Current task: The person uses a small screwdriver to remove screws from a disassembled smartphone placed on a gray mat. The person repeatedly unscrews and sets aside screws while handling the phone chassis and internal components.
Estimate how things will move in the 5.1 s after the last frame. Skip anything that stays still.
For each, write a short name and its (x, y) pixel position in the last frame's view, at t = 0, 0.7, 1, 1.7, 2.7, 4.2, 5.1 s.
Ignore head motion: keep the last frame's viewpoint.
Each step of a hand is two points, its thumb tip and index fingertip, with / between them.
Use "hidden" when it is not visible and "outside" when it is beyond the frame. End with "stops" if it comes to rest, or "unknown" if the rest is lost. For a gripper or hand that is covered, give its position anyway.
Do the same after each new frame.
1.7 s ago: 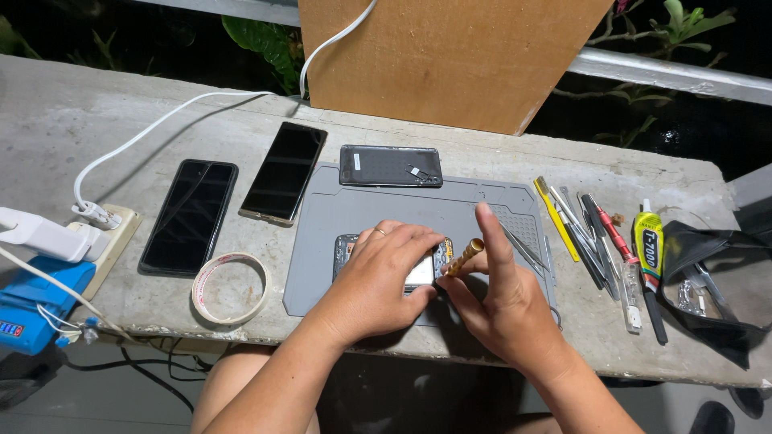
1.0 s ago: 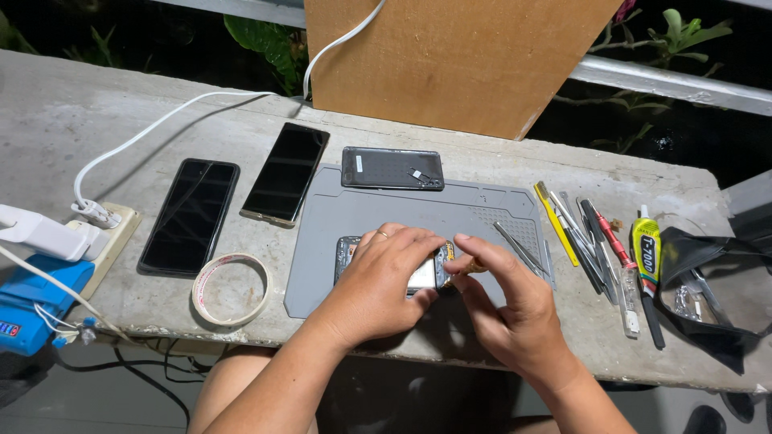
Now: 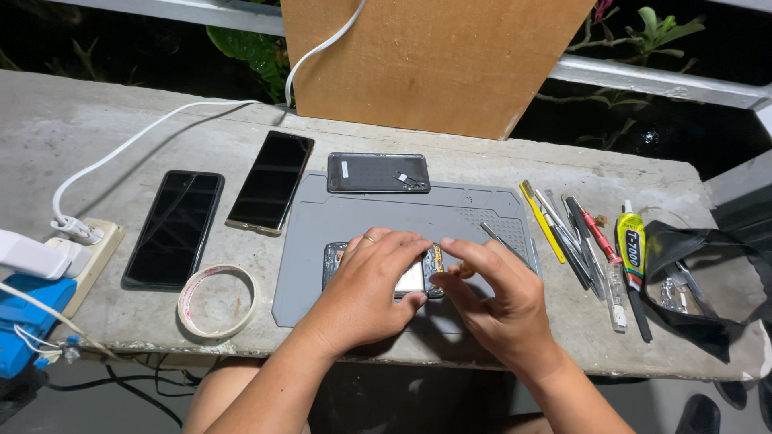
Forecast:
small gold screwdriver: (456, 271) (454, 268) (528, 217) (516, 194) (523, 194) (480, 235) (476, 232)
right hand: (437, 280)/(445, 246) (433, 283)/(433, 275) (490, 228)/(488, 220) (493, 199)/(493, 193) (499, 198)/(500, 193) (450, 245)/(449, 236) (448, 243)/(446, 237)

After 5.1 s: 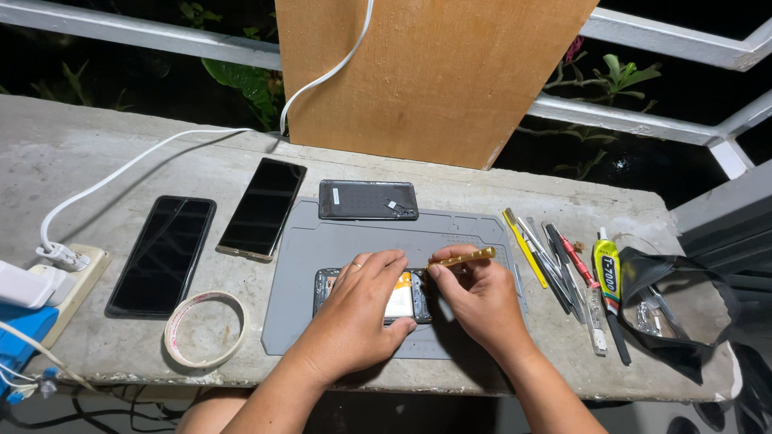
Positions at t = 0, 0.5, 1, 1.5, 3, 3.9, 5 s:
small gold screwdriver: (462, 258) (435, 243) (434, 243) (431, 251) (431, 252) (515, 216) (504, 217)
left hand: (412, 325)/(406, 263) (411, 326)/(409, 280) (412, 326)/(410, 278) (412, 328)/(408, 290) (411, 329)/(407, 291) (409, 326)/(409, 277) (409, 327)/(409, 276)
right hand: (435, 268)/(434, 262) (422, 264)/(441, 205) (438, 249)/(434, 205) (417, 249)/(426, 216) (424, 258)/(423, 220) (489, 222)/(495, 212) (480, 225)/(484, 217)

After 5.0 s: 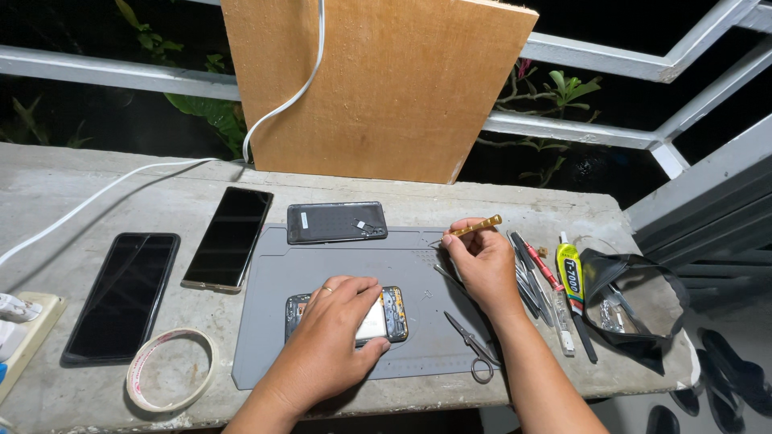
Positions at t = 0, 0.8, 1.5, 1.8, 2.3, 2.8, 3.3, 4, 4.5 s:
small gold screwdriver: (470, 229) (476, 233) (456, 279) (453, 281) (443, 283) (447, 278) (442, 281) (422, 291) (430, 294)
right hand: (448, 238)/(451, 230) (448, 242)/(451, 236) (429, 296)/(430, 285) (425, 300)/(427, 291) (417, 303)/(421, 288) (421, 297)/(422, 289) (419, 300)/(420, 292) (421, 306)/(421, 256) (422, 299)/(426, 260)

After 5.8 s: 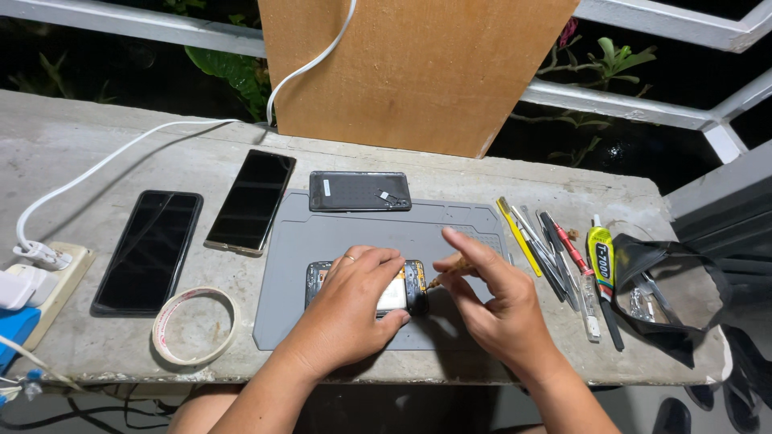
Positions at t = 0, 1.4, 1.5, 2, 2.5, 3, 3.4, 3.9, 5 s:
small gold screwdriver: (454, 270) (504, 206) (504, 205) (501, 206) (495, 207) (502, 206) stops
left hand: (405, 318)/(404, 264) (397, 315)/(405, 258) (398, 315)/(406, 258) (398, 316)/(406, 257) (399, 316)/(407, 257) (459, 354)/(468, 335) (461, 364)/(468, 350) stops
right hand: (447, 283)/(446, 236) (479, 213)/(482, 206) (479, 213)/(481, 206) (476, 212)/(480, 203) (473, 213)/(476, 202) (478, 210)/(480, 202) stops

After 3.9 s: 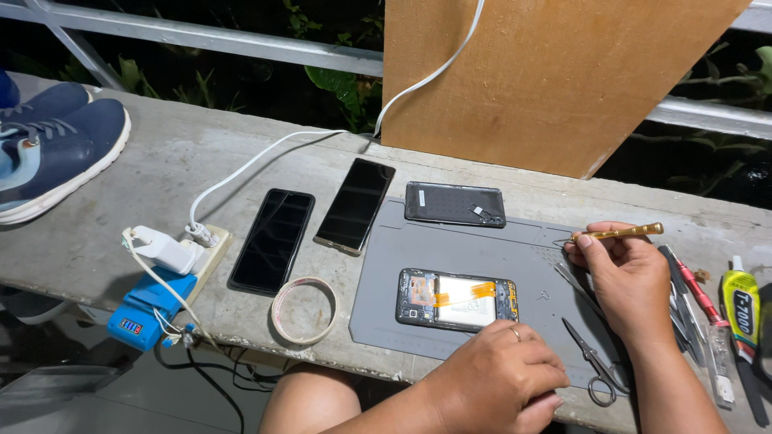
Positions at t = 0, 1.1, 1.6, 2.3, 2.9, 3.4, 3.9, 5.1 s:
small gold screwdriver: (619, 234) (616, 234) (617, 234) (617, 234) (616, 234) (616, 234) (633, 242) (564, 279)
left hand: (555, 402)/(561, 386) (554, 401)/(560, 387) (555, 401)/(560, 387) (553, 401)/(559, 387) (554, 400)/(560, 386) (560, 403)/(564, 394) (554, 405)/(558, 396) (561, 410)/(542, 405)
right hand: (584, 236)/(588, 229) (584, 236)/(587, 230) (584, 236)/(588, 229) (584, 236)/(587, 229) (584, 236)/(587, 229) (584, 237)/(588, 229) (596, 244)/(601, 235) (535, 290)/(538, 278)

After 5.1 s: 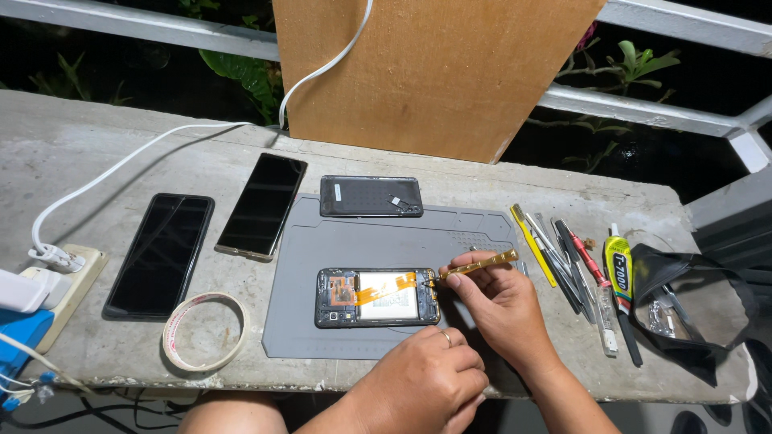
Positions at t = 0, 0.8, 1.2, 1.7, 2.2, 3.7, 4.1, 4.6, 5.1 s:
small gold screwdriver: (478, 265) (477, 265) (476, 265) (477, 265) (477, 266) (449, 268) (428, 258) (441, 260) (443, 262)
left hand: (480, 393)/(463, 391) (479, 394)/(466, 391) (478, 394)/(466, 391) (478, 394)/(465, 391) (478, 395)/(463, 393) (441, 280)/(433, 253) (433, 261)/(443, 257) (427, 302)/(433, 275) (430, 324)/(406, 246)
right hand: (453, 278)/(454, 266) (450, 279)/(453, 266) (451, 279)/(452, 265) (451, 280)/(454, 266) (453, 279)/(454, 265) (428, 278)/(437, 279) (428, 285)/(441, 255) (434, 258)/(438, 227) (447, 268)/(440, 226)

